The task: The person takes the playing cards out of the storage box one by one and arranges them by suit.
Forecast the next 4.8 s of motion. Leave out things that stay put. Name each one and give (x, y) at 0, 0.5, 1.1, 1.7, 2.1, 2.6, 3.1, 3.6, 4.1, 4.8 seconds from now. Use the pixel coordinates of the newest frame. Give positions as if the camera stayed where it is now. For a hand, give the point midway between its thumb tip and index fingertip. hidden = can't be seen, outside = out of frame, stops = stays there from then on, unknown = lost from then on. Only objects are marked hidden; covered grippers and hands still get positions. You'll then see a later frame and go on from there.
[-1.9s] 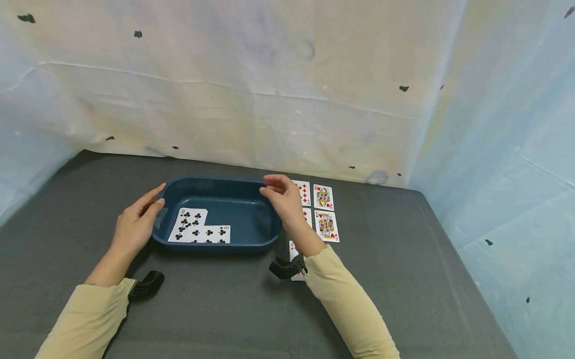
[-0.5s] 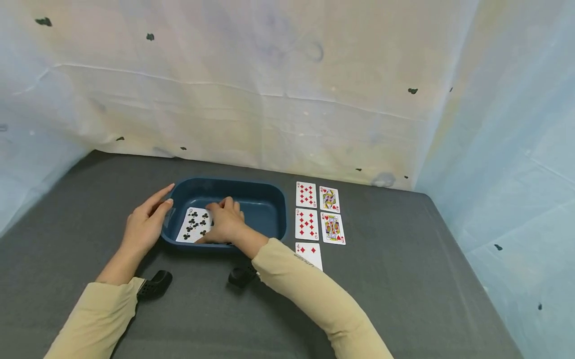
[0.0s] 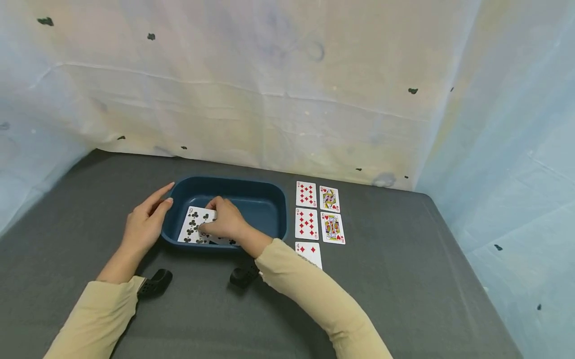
jack of hearts card: hidden hidden hidden (206, 201) (234, 186) (267, 192) (310, 215) (334, 240) (341, 258) (339, 264)
right hand: (196, 221) (197, 228) (194, 219) (202, 197) (237, 179) (266, 184) (306, 204) (328, 229) (333, 247) (332, 255)

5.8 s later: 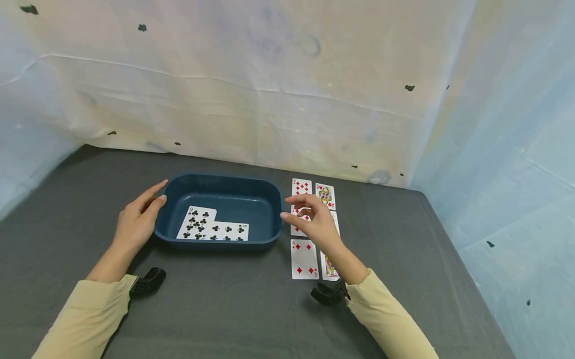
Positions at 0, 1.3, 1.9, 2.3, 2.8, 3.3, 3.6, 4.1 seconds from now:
six of clubs card: (229, 231) (223, 232) (226, 232) (226, 234) (229, 223) (241, 199) (260, 192) (288, 185)
right hand: (281, 210) (219, 228) (227, 231) (227, 234) (225, 213) (240, 195) (259, 188) (288, 182)

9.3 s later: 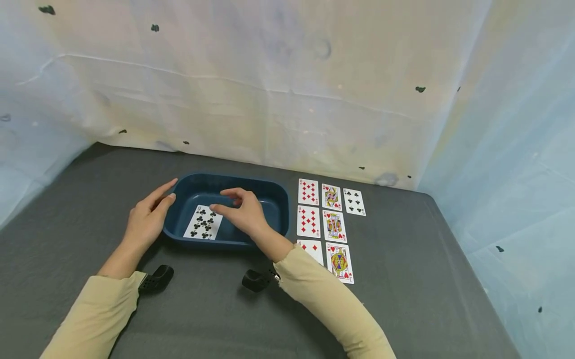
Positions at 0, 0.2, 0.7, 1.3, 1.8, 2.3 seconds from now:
nine of clubs card: (203, 222) (203, 222) (204, 223) (209, 220) (233, 214) (249, 198)
right hand: (211, 201) (207, 211) (207, 224) (214, 215) (243, 207) (258, 185)

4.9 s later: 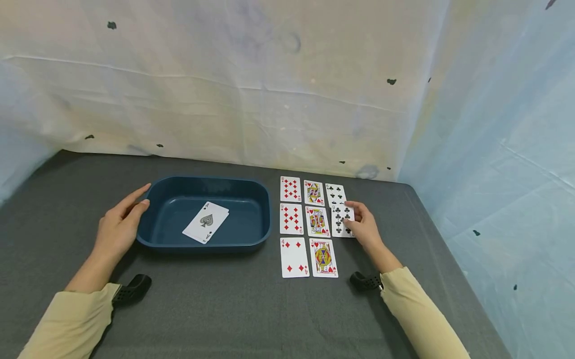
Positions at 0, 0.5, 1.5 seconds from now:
right hand: (342, 213) (341, 218) (317, 202)

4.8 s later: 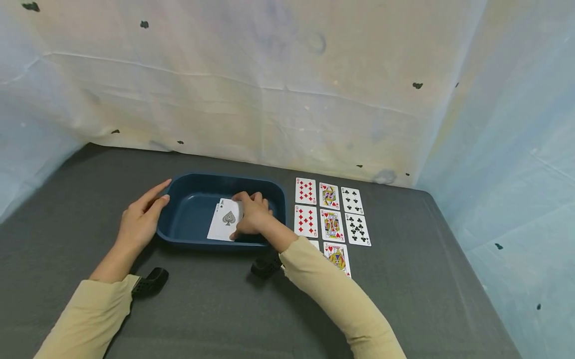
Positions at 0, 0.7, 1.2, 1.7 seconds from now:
ace of spades card: (228, 218) (236, 203) (242, 192) (268, 190)
right hand: (227, 217) (236, 197) (244, 187) (270, 186)

